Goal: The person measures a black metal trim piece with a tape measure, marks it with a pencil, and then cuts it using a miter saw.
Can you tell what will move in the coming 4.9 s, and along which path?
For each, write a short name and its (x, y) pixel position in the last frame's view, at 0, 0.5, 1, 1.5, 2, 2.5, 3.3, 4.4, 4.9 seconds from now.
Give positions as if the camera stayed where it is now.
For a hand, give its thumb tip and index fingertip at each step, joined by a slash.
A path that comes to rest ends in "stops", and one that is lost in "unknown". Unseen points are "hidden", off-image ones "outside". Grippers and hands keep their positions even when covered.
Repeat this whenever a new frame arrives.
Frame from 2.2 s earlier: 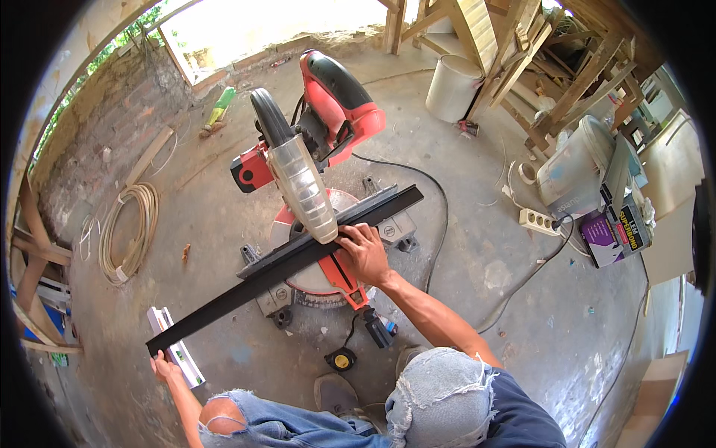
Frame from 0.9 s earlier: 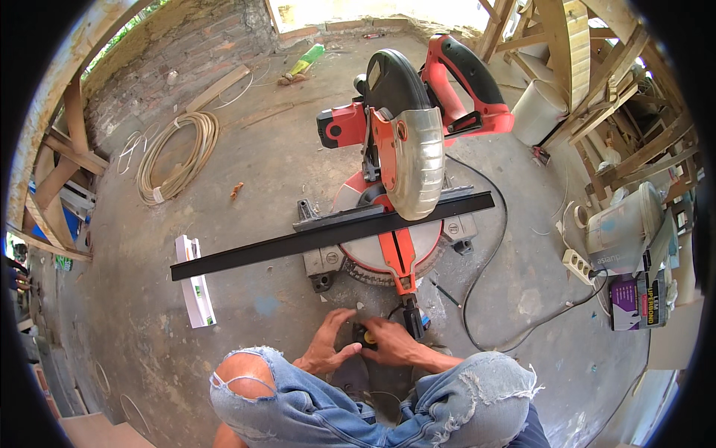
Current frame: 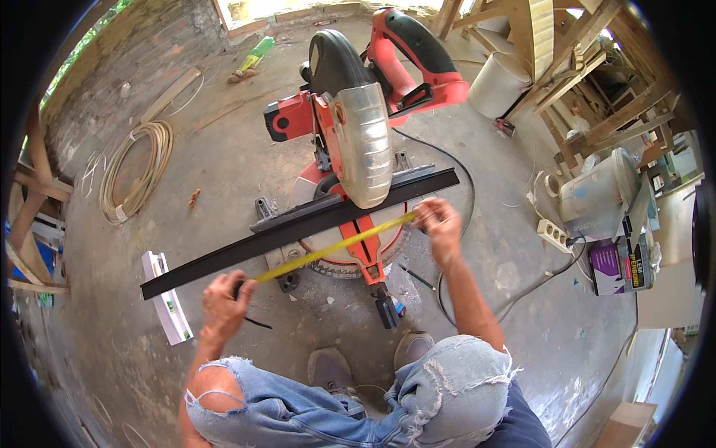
black metal trim piece: (304, 227) (304, 227) (293, 231) (301, 229) (305, 228) (304, 230) (324, 225) stops
black and yellow tape measure: (238, 289) (181, 296) (180, 291) (166, 295) (150, 293) (153, 295) (169, 294) (180, 297) (180, 297)
black pencil: (417, 277) (417, 277) (417, 277) (417, 277) (417, 277) (417, 277) (421, 278) (276, 244) (275, 246)
left hand: (254, 286)/(245, 281) (189, 289)/(188, 290) (192, 283)/(189, 282) (181, 286)/(177, 285) (166, 291)/(158, 289) (166, 295)/(157, 297) (179, 295)/(168, 298) (191, 295)/(179, 296) (192, 295)/(179, 295)
right hand: (420, 207)/(423, 206) (461, 180)/(462, 180) (465, 177)/(466, 179) (470, 175)/(466, 178) (481, 171)/(479, 175) (480, 169)/(475, 173) (435, 286)/(431, 277) (266, 255)/(267, 252) (267, 258)/(266, 256)

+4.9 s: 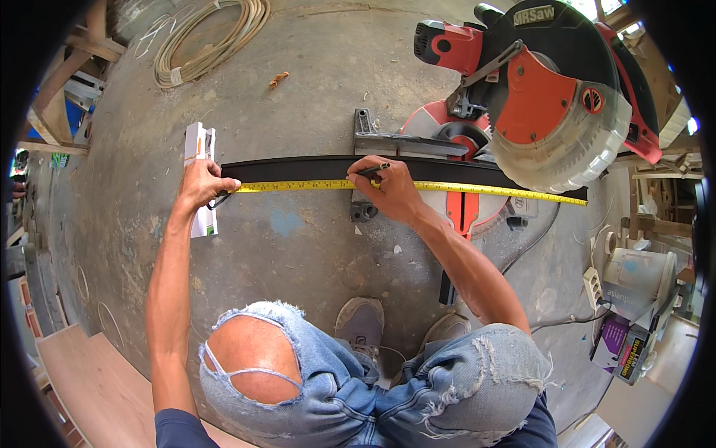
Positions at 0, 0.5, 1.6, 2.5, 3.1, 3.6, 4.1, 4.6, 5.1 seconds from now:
black pencil: (371, 169) (373, 169) (374, 168) (371, 170) (564, 229) (562, 215) (566, 214) (563, 210) (569, 216)
right hand: (353, 178)/(352, 174) (355, 177)/(353, 173) (355, 176)/(353, 173) (352, 177)/(352, 173) (563, 215)/(556, 210) (558, 200)/(555, 198) (562, 200)/(557, 202) (559, 196)/(555, 199) (564, 203)/(561, 202)

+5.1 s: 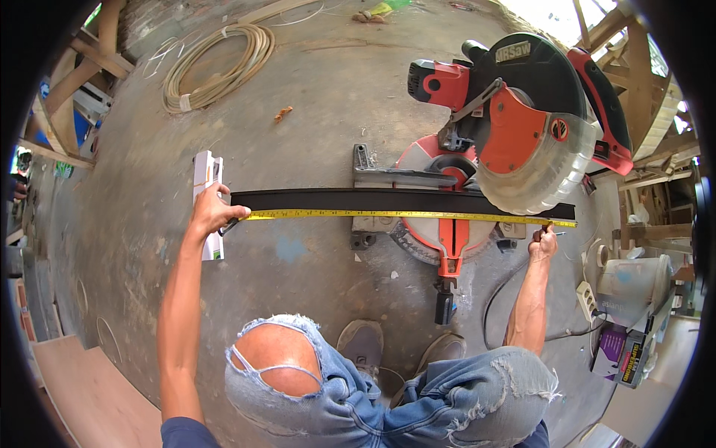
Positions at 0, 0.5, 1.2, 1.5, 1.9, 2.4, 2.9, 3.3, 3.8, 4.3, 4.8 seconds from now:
black metal trim piece: (414, 202) (413, 202) (430, 200) (442, 204) (492, 206) (495, 201) (494, 202) (492, 201) (489, 202) (488, 201) (468, 194)
black and yellow tape measure: (229, 212) (299, 303) (310, 290) stops
black pencil: (556, 234) hidden hidden hidden hidden hidden hidden hidden hidden (375, 282) (387, 286)
left hand: (243, 217)/(224, 200) (316, 308)/(314, 300) (320, 291)/(311, 265) (305, 229)/(296, 188) (339, 215)/(355, 194) (405, 211)/(420, 190) (410, 208)/(421, 187) (410, 208)/(418, 187) (407, 208)/(417, 185) (405, 207)/(411, 185) (401, 203)/(410, 183)
right hand: (550, 221)/(547, 221) (441, 293)/(440, 299) (463, 215)/(459, 195) (472, 216)/(473, 196) (518, 225)/(522, 202) (525, 218)/(528, 198) (526, 219)/(530, 199) (525, 219)/(529, 199) (496, 276)/(492, 266) (383, 292)/(386, 289) (578, 88)/(558, 93)

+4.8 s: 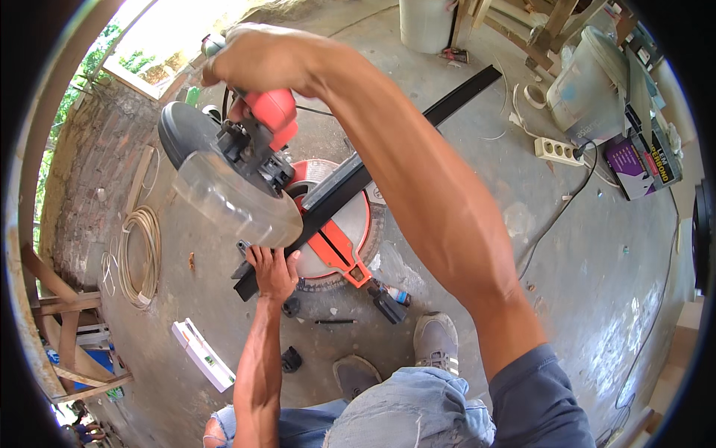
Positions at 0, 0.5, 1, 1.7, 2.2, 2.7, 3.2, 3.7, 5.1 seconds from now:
black metal trim piece: (354, 183) (373, 150) (364, 152) (365, 152) (368, 152) (368, 151) (369, 152) (367, 155) (424, 122)
red and black miter saw: (229, 151) (293, 215) (300, 216) (300, 217) (299, 217) (300, 217) (299, 217) (294, 215) (286, 196)
left hand: (297, 251)/(288, 232) (320, 285)/(315, 264) (326, 304)/(322, 284) (328, 305)/(324, 286) (333, 301)/(330, 283) (338, 300)/(335, 283) (341, 288)/(339, 270) (341, 281)/(340, 264) (301, 255)/(294, 238)
right hand: (208, 80)/(229, 89) (362, 253)/(344, 163) (360, 250)/(348, 166) unknown

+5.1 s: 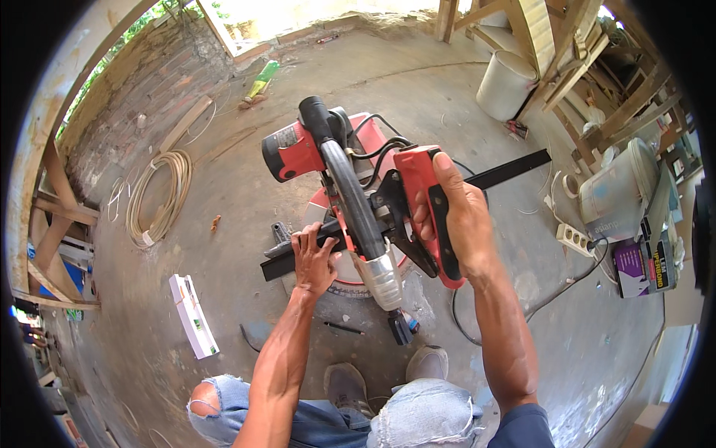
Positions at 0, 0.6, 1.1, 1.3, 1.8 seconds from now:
black metal trim piece: (481, 181) (508, 169) (494, 176) (472, 179) (440, 194)
red and black miter saw: (367, 202) (361, 189) (365, 193) (363, 190) (382, 195)
left hand: (333, 258)/(334, 240) (335, 258)/(334, 245) (334, 259)/(336, 243) (327, 256)/(324, 238) (319, 266)/(327, 256)
right hand: (444, 155)/(418, 205) (438, 129)/(416, 172) (436, 141)/(415, 189) (430, 143)/(410, 195) (421, 150)/(404, 200)

